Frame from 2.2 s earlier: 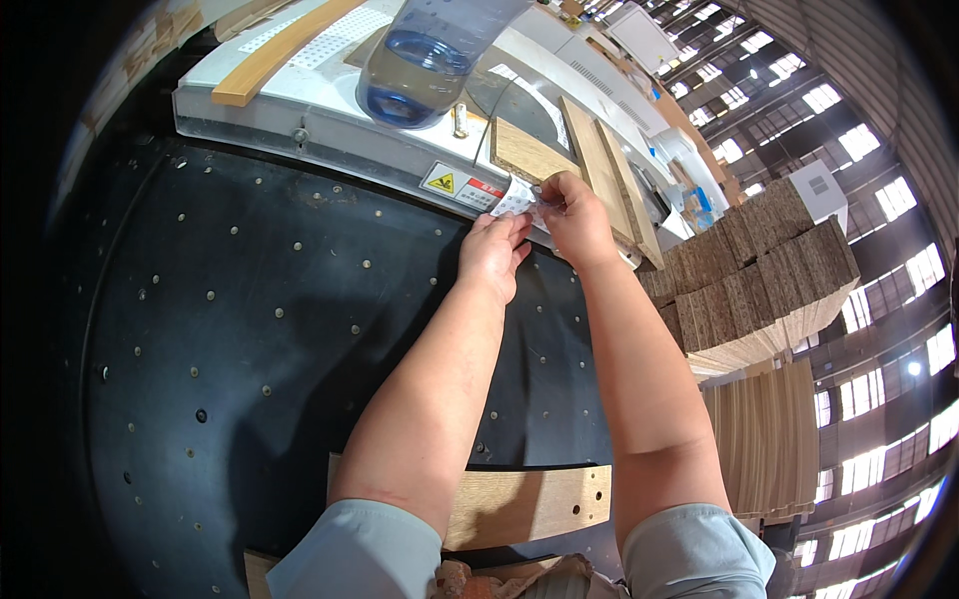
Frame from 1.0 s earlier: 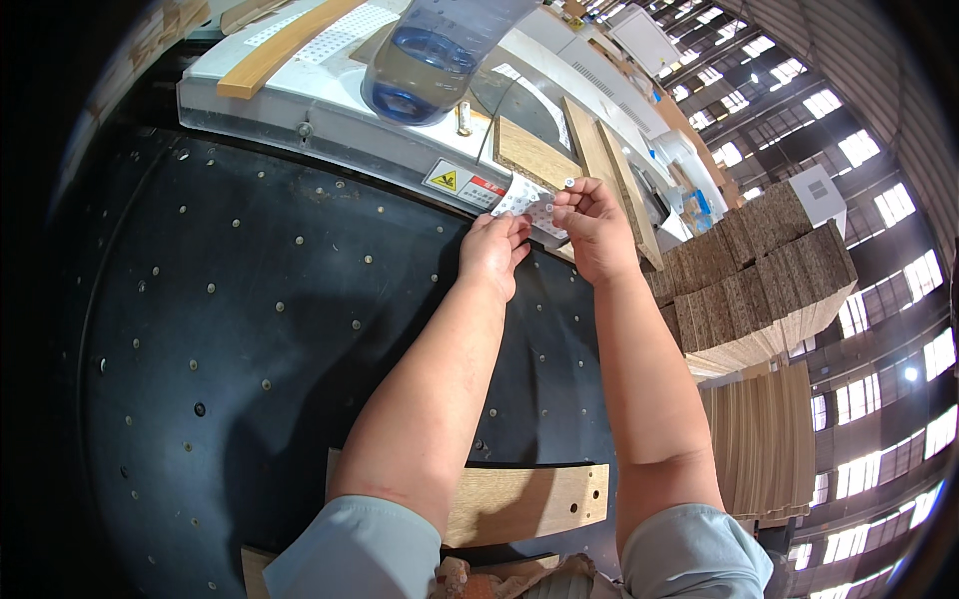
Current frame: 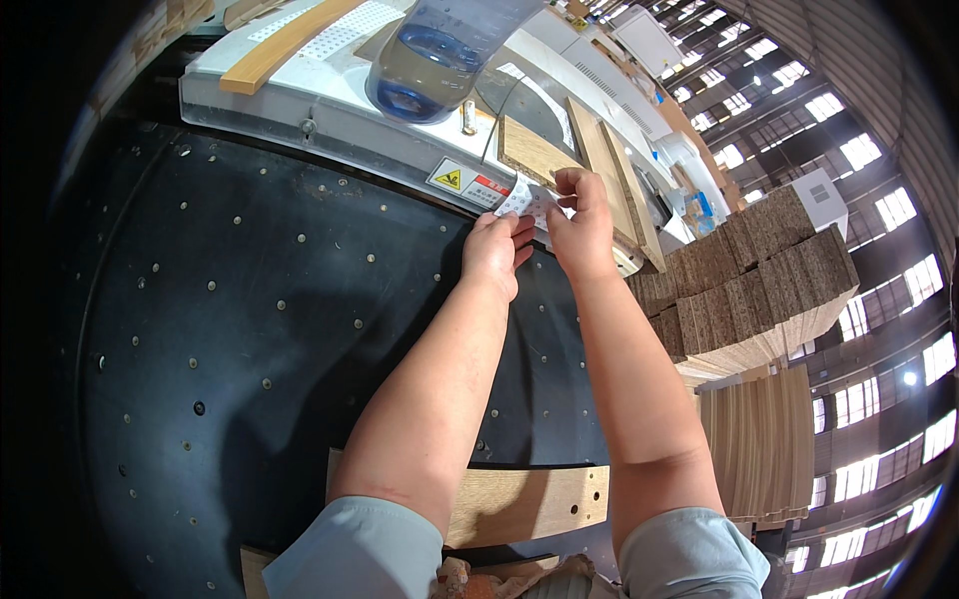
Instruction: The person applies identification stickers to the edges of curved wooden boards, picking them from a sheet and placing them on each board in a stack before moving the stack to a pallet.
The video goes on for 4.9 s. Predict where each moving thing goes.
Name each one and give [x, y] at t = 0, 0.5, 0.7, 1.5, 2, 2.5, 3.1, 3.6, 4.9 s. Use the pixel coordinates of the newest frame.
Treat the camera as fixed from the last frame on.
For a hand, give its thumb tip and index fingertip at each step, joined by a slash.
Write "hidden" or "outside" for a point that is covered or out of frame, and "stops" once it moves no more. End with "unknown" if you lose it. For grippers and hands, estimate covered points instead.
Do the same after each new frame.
white sheet of round stickers: [530, 202] [525, 197] [523, 195] [549, 212] [549, 212] [549, 212] hidden hidden hidden
left hand: [513, 214]/[519, 212] [511, 213]/[519, 205] [511, 211]/[522, 200] [515, 215]/[513, 213] [588, 264]/[590, 267] [730, 510]/[729, 500] [788, 484]/[817, 475] [780, 486]/[810, 480] [780, 487]/[810, 481]
right hand: [552, 207]/[558, 180] [550, 208]/[548, 179] [549, 201]/[538, 174] [619, 255]/[646, 237] [724, 573]/[743, 574] [733, 589]/[745, 592] [747, 529]/[760, 534] [780, 509]/[796, 512] [782, 505]/[795, 512]

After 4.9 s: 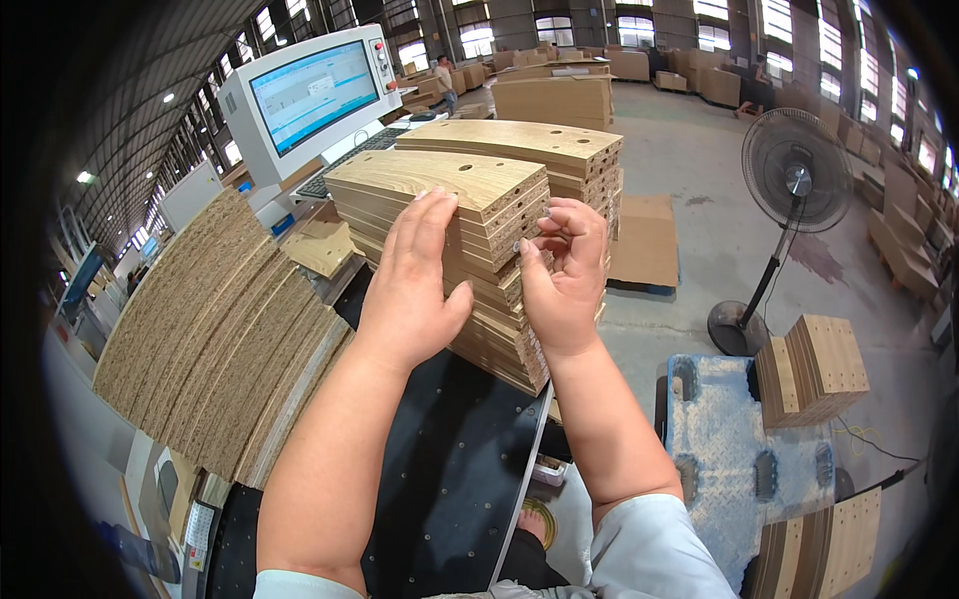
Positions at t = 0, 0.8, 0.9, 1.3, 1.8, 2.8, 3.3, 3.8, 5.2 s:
right hand: [530, 247]/[554, 214] [526, 252]/[558, 220] [526, 247]/[558, 214] [519, 244]/[544, 214] [524, 249]/[551, 223] [528, 237]/[542, 224] [519, 226]/[524, 229] [523, 220]/[533, 222] [552, 209]/[564, 240]

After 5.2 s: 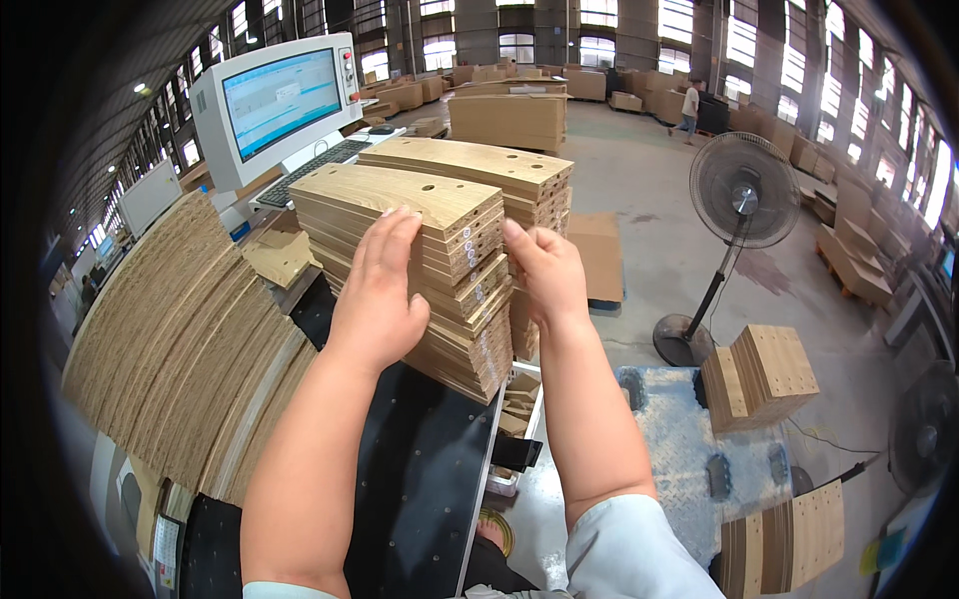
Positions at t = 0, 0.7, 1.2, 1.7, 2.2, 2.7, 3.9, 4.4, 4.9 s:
left hand: [409, 293]/[416, 216] [445, 274]/[412, 216] [440, 273]/[416, 214] unknown
right hand: [504, 228]/[514, 257] [474, 276]/[483, 266] [477, 274]/[482, 267] [476, 289]/[482, 277] [467, 267]/[493, 294] [505, 260]/[515, 302] [389, 570]/[413, 578] [396, 575]/[417, 581] [409, 575]/[428, 581]

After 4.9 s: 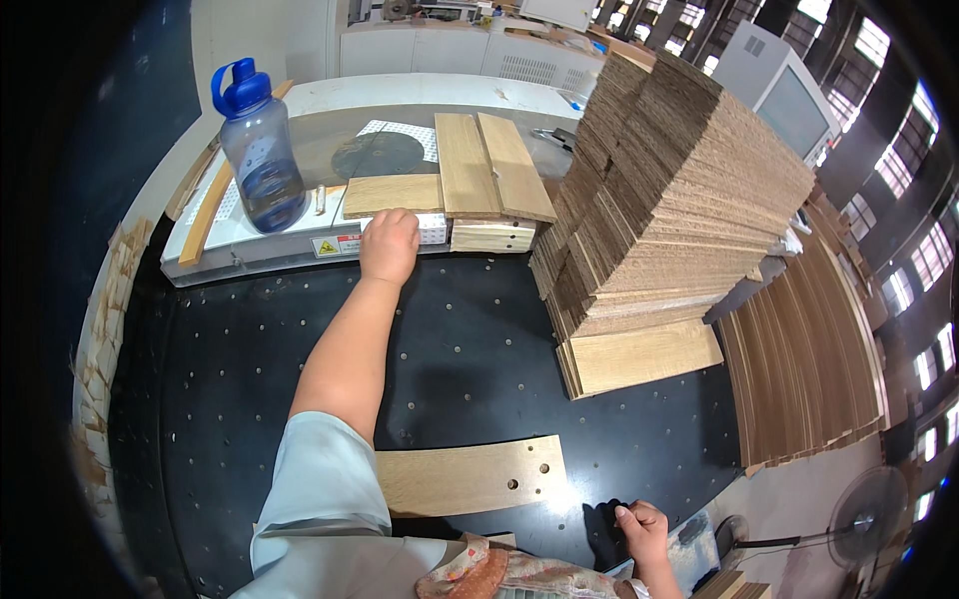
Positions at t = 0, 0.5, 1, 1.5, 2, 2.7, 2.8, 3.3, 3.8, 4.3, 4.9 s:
small round white sticker: hidden hidden [567, 375] [730, 540] [760, 543] [819, 481] [847, 449] [867, 413] hidden hidden hidden
left hand: [416, 232]/[413, 226] [409, 229]/[407, 226] [560, 372]/[561, 372] [728, 539]/[730, 537] [760, 542]/[759, 540] [817, 459]/[845, 433] [830, 430]/[870, 401] [826, 422]/[872, 390] [825, 424]/[870, 390] [831, 421]/[869, 389] [832, 419]/[869, 392]
right hand: [617, 511]/[620, 526] [613, 512]/[616, 527] [639, 502]/[642, 500] [729, 548]/[734, 542] [756, 549]/[757, 549] [816, 486]/[813, 486] [843, 458]/[841, 458] [866, 417]/[868, 418] [867, 415]/[867, 417] [870, 407]/[877, 401] [866, 405]/[872, 396]

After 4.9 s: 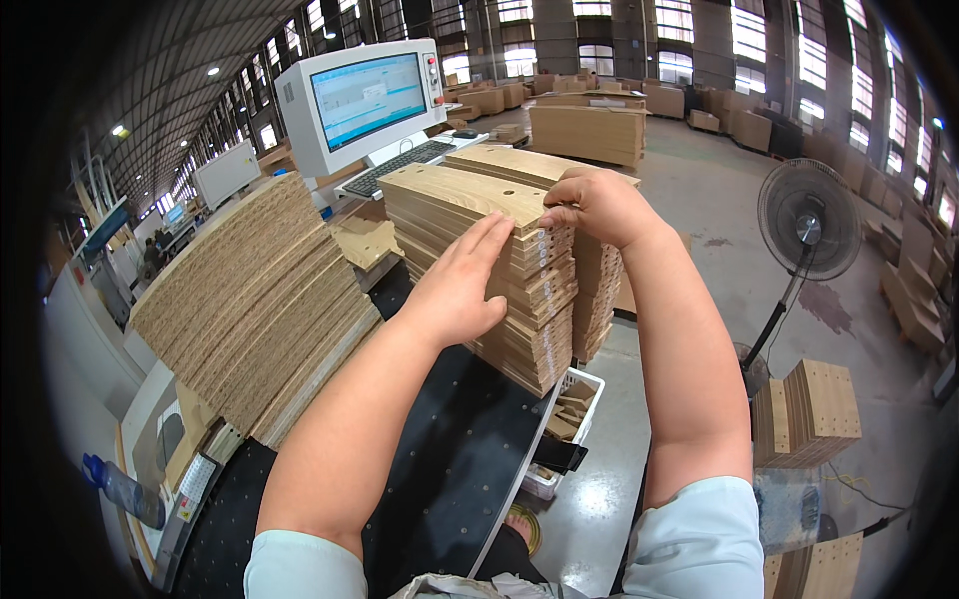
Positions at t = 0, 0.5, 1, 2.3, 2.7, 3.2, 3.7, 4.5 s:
white sticker sheet with dark holes: [227, 440] [227, 440] [227, 440] [236, 446] [248, 518] [307, 572] [308, 575] [292, 572]
left hand: [495, 299]/[507, 220] [510, 313]/[509, 221] [362, 499]/[347, 450] [225, 458]/[225, 461] [263, 567]/[256, 573] outside outside/[310, 597] outside/[292, 595]
right hand: [544, 223]/[551, 203] [566, 211]/[563, 197] [499, 519]/[493, 516] [443, 528]/[445, 529] [399, 519]/[395, 496] [372, 586]/[354, 531] [372, 592]/[347, 570] [365, 595]/[342, 578]

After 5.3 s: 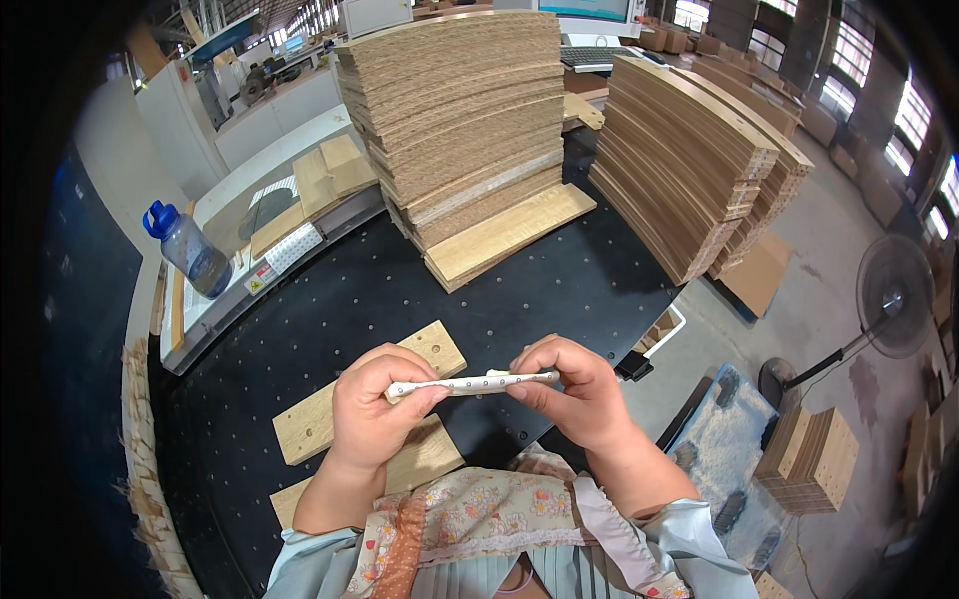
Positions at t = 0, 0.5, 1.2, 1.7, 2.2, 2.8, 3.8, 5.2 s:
white sticker sheet with dark holes: [470, 385] [477, 392] [479, 397] [475, 396] [484, 408] [498, 399] [491, 402] [604, 370]
left hand: [445, 392]/[433, 388] [426, 394]/[420, 383] [438, 390]/[431, 387] [452, 390]/[452, 378] [456, 389]/[458, 383] [474, 390]/[475, 381] [458, 378]/[457, 376] [580, 328]/[579, 327]
right hand: [517, 391]/[520, 376] [516, 387]/[519, 382] [516, 390]/[520, 381] [517, 394]/[522, 387] [509, 390]/[513, 383] [511, 371]/[519, 352] [533, 376]/[533, 374] [643, 364]/[650, 349]

